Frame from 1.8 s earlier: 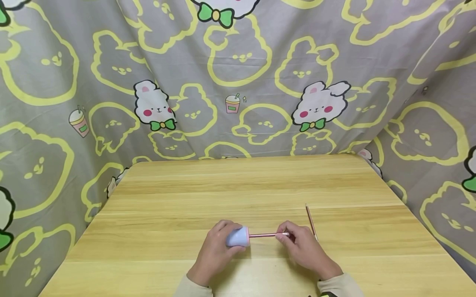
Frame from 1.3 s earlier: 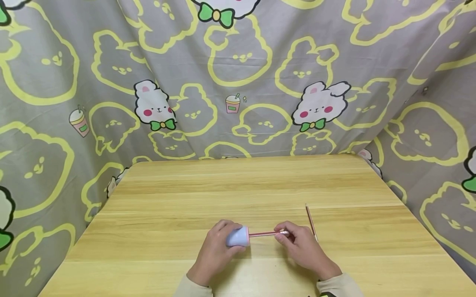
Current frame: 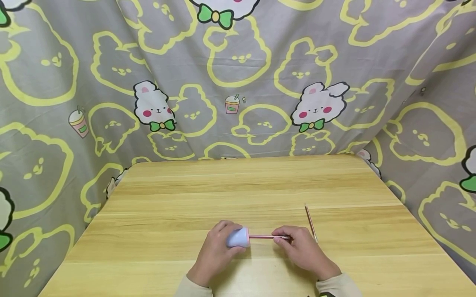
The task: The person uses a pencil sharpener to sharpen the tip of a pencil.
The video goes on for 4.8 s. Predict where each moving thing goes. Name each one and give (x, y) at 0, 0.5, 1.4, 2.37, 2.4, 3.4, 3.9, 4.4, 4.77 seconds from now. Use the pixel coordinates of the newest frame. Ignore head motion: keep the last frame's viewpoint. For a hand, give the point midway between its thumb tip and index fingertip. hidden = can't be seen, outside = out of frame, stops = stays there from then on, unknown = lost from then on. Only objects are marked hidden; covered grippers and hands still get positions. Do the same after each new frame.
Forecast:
red striped pencil: (266, 237) (268, 235) (276, 229) (288, 218) (288, 217) (295, 221) (293, 225) stops
right hand: (273, 241) (278, 239) (286, 230) (298, 225) (299, 225) (302, 231) (299, 233) (295, 233) (294, 234)

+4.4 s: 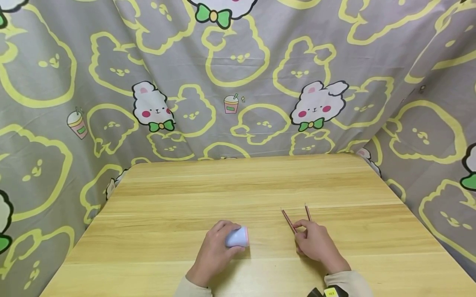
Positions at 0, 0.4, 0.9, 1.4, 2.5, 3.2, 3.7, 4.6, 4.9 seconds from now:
red striped pencil: (309, 219) (309, 219) (309, 219) (309, 219) (309, 219) (309, 221) (309, 220) (305, 206) (299, 207)
right hand: (295, 233) (294, 233) (295, 235) (295, 235) (307, 228) (313, 233) (316, 235) (312, 221) (308, 220)

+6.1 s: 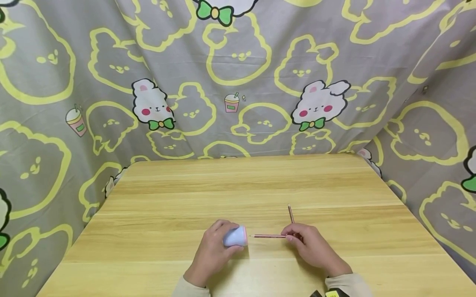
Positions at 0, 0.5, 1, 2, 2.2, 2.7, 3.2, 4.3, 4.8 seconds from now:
right hand: (285, 240) (280, 241) (276, 240) (275, 240) (275, 240) (277, 239) stops

